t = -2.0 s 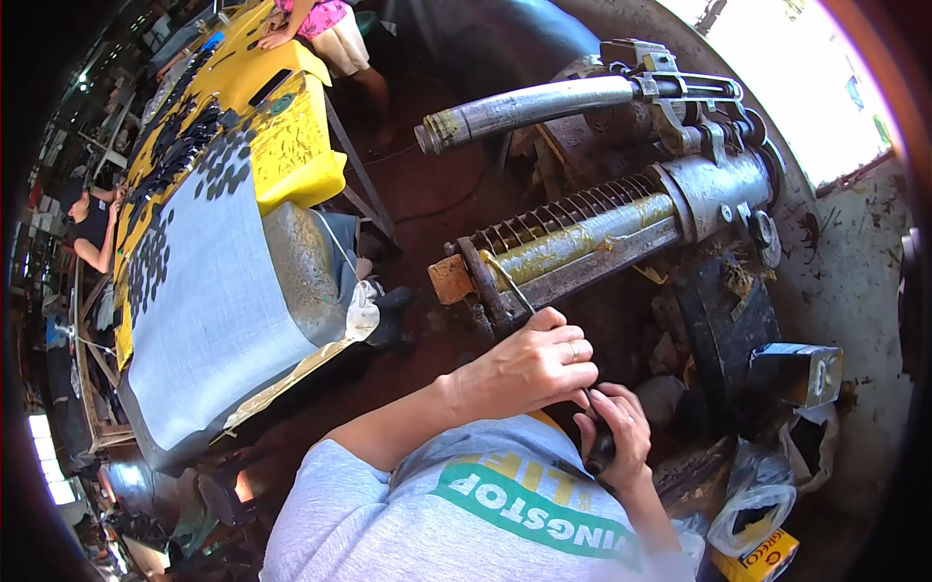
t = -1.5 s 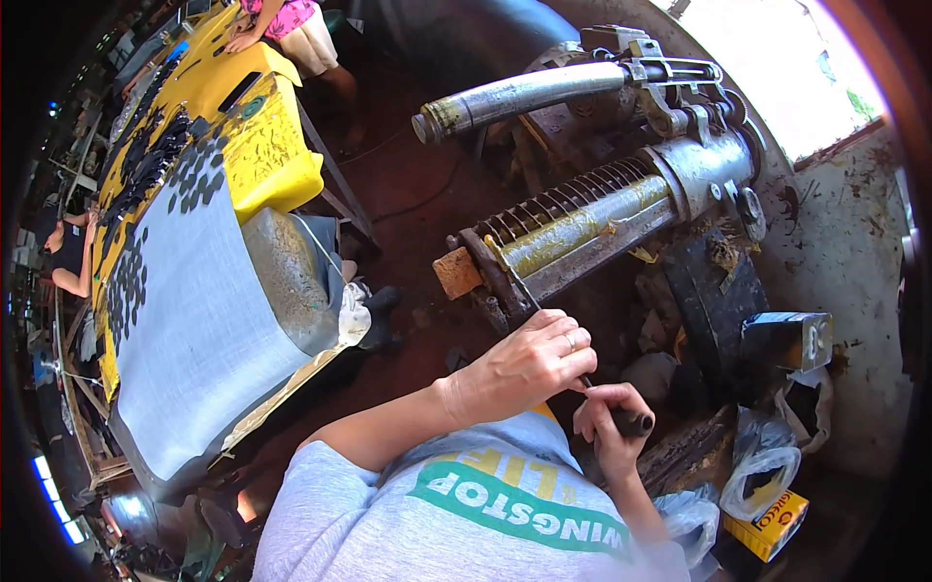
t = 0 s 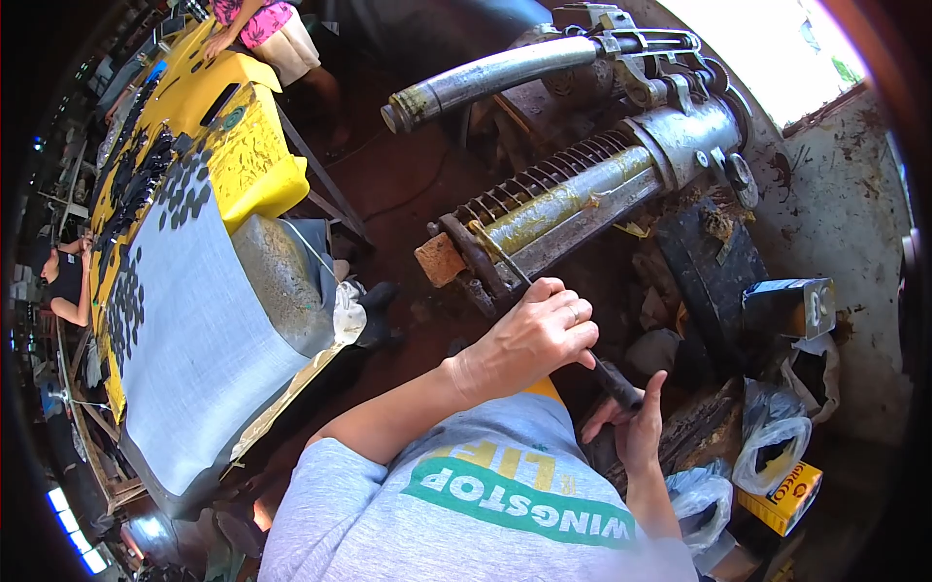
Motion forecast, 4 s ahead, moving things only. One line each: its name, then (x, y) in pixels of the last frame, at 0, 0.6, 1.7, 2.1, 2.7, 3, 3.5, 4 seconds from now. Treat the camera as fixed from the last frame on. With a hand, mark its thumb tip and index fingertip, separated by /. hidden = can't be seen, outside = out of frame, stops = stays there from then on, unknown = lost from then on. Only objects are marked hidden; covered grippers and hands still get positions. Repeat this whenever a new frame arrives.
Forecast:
dark metal T-handle rod tool: (548, 303) (544, 294) (555, 294) (562, 296) (562, 289) (567, 284) (577, 276) (575, 270)
left hand: (595, 369)/(583, 349) (590, 345)/(573, 325) (599, 346)/(586, 326) (600, 350)/(596, 328) (614, 335)/(585, 317) (610, 346)/(594, 318) (630, 317)/(595, 299) (624, 337)/(600, 302)
right hand: (652, 376)/(608, 418) (593, 360)/(600, 342) (620, 362)/(634, 321) (659, 369)/(672, 330) (627, 364)/(629, 345) (661, 342)/(603, 387) (640, 367)/(639, 346) (662, 330)/(620, 379)

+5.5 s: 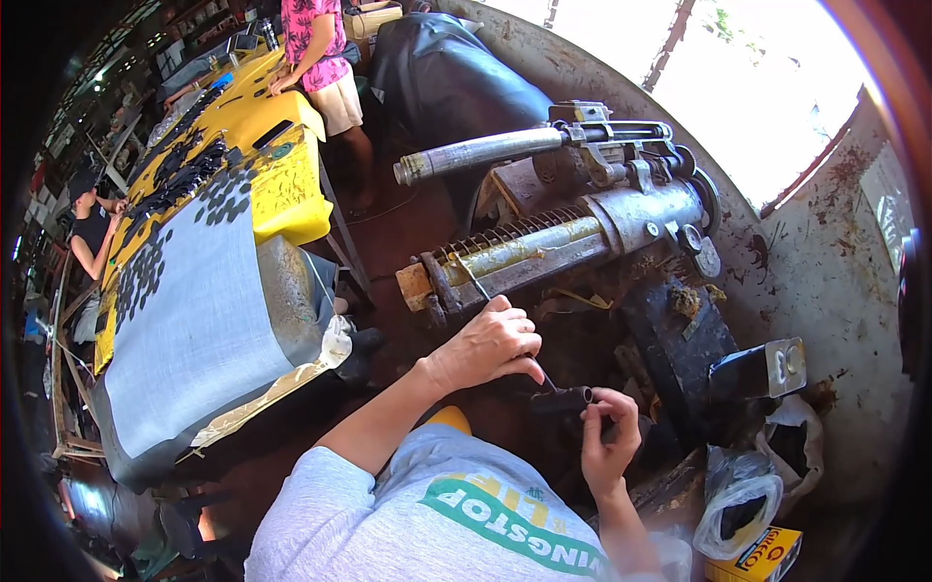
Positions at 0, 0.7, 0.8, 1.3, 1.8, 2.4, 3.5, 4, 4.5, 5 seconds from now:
left hand: (544, 385)/(524, 359) (546, 382)/(534, 357) (543, 383)/(531, 359) (560, 361)/(531, 343) (543, 372)/(528, 348) (554, 362)/(529, 343) (555, 359)/(535, 345) (547, 371)/(533, 346) (550, 368)/(534, 351) (547, 383)/(536, 354)
right hand: (594, 403)/(589, 401) (573, 378)/(539, 406) (587, 374)/(540, 417) (565, 425)/(557, 406) (575, 384)/(560, 366) (578, 405)/(563, 374) (611, 397)/(591, 372) (605, 369)/(574, 375) (611, 402)/(620, 378) (592, 405)/(562, 404)

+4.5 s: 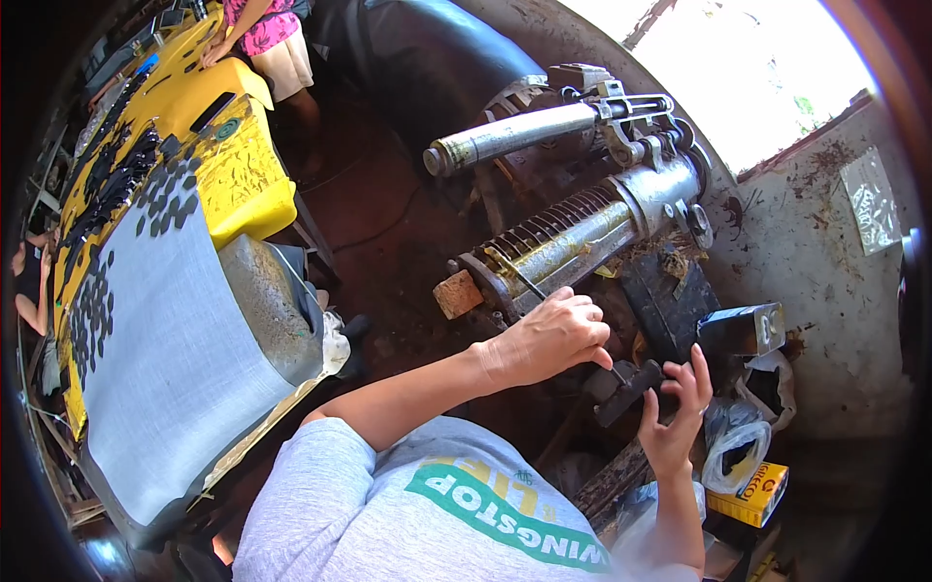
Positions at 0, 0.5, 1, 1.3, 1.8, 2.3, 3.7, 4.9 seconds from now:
dark metal T-handle rod tool: (559, 314) (568, 312) (600, 328) (576, 308) (606, 303) (589, 316) (585, 291) (592, 286)
left hand: (612, 369)/(590, 351) (610, 383)/(595, 356) (605, 404)/(614, 388) (581, 368)/(598, 358) (483, 417)/(473, 404) (304, 285)/(299, 281) (305, 290)/(297, 286) unknown
right hand: (656, 387)/(665, 367) (640, 392)/(612, 393) (594, 414)/(594, 365) (585, 375)/(590, 351) (601, 354)/(608, 329) (608, 353)/(612, 324) (598, 341)/(596, 302) (600, 338)/(603, 300)

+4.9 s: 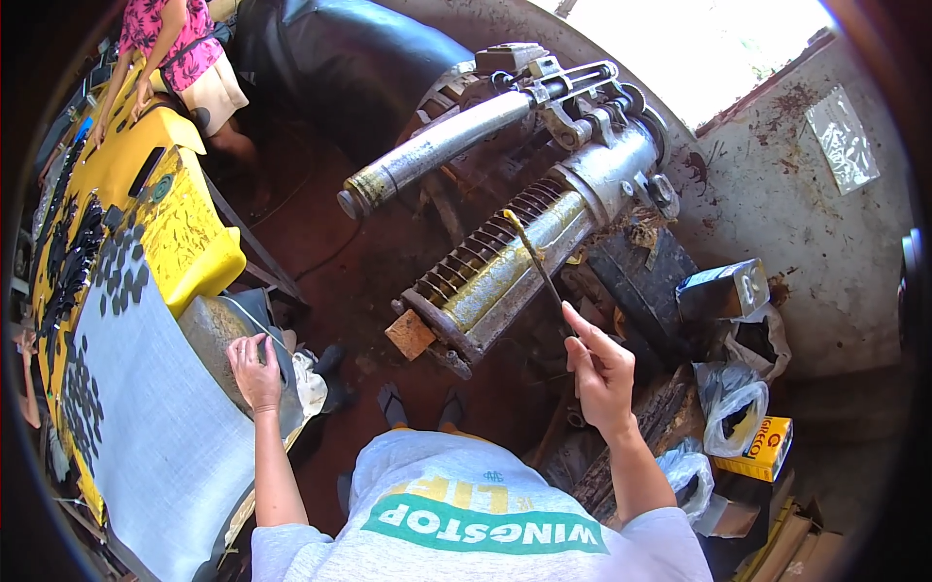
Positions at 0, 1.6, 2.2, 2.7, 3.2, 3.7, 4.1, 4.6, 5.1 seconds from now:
dark metal T-handle rod tool: (552, 291) (555, 288) (550, 295) (551, 291) (574, 281) (550, 293) (546, 306) (546, 302) (547, 297)
right hand: (570, 344)/(566, 305) (576, 332)/(567, 298) (569, 340)/(569, 305) (564, 341)/(562, 308) (575, 335)/(579, 301) (558, 335)/(559, 303) (560, 341)/(549, 306) (558, 340)/(549, 304) (568, 322)/(553, 319)

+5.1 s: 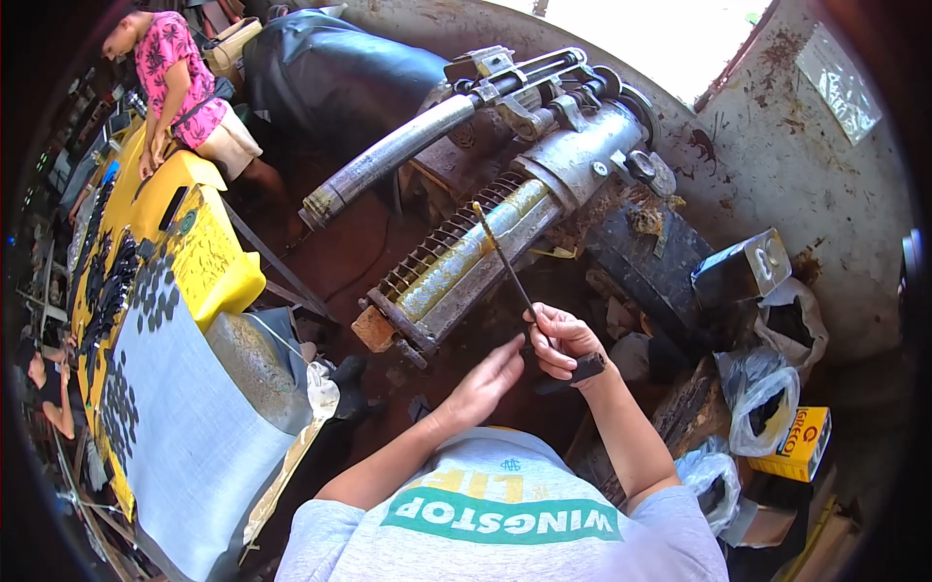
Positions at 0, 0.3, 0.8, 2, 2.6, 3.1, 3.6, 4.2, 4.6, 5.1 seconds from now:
left hand: (521, 364)/(523, 339) (515, 296)/(538, 279) (536, 293)/(544, 286) (538, 286)/(538, 274) (541, 283)/(533, 281) (546, 294)/(549, 278) (549, 289)/(545, 281) (551, 285)/(543, 279) (538, 288)/(545, 266) (546, 287)/(544, 278)
right hand: (547, 314)/(529, 311) (553, 313)/(537, 316) (601, 308)/(589, 308) (589, 269)/(568, 302) (556, 325)/(558, 313) (571, 312)/(561, 332) (573, 339)/(572, 304) (566, 315)/(566, 309) (563, 309)/(559, 323) (597, 280)/(572, 295)

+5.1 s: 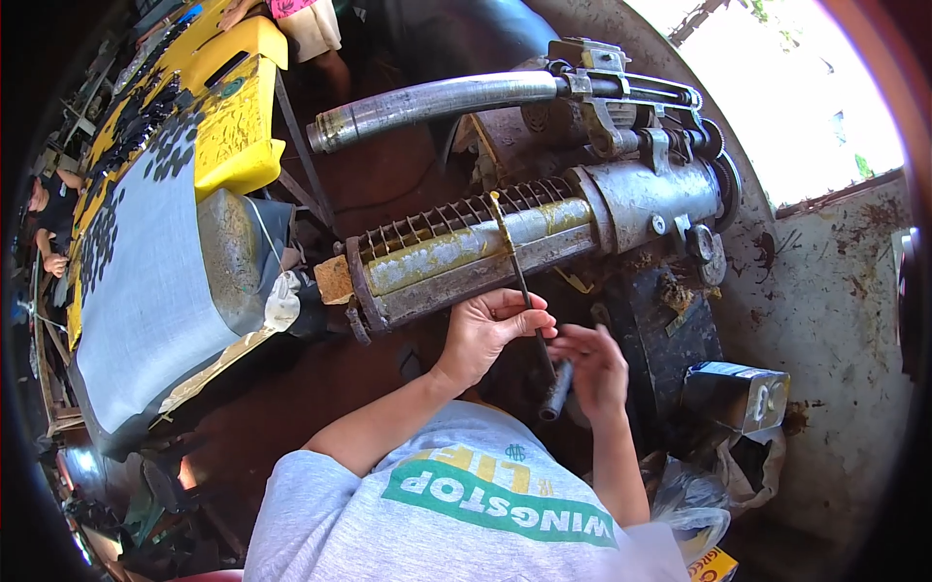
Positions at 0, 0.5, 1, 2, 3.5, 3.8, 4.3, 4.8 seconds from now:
left hand: (542, 316)/(545, 305) (550, 310)/(542, 303) (530, 307)/(558, 292) (542, 309)/(563, 294) (538, 306)/(534, 305) (529, 304)/(551, 290) (533, 313)/(538, 303) (534, 308)/(523, 298)
right hand: (599, 331)/(566, 332) (538, 343)/(553, 329) (541, 344)/(541, 339) (544, 343)/(540, 339) (532, 348)/(541, 348) (550, 347)/(548, 353) (613, 341)/(583, 338) (523, 354)/(534, 347)

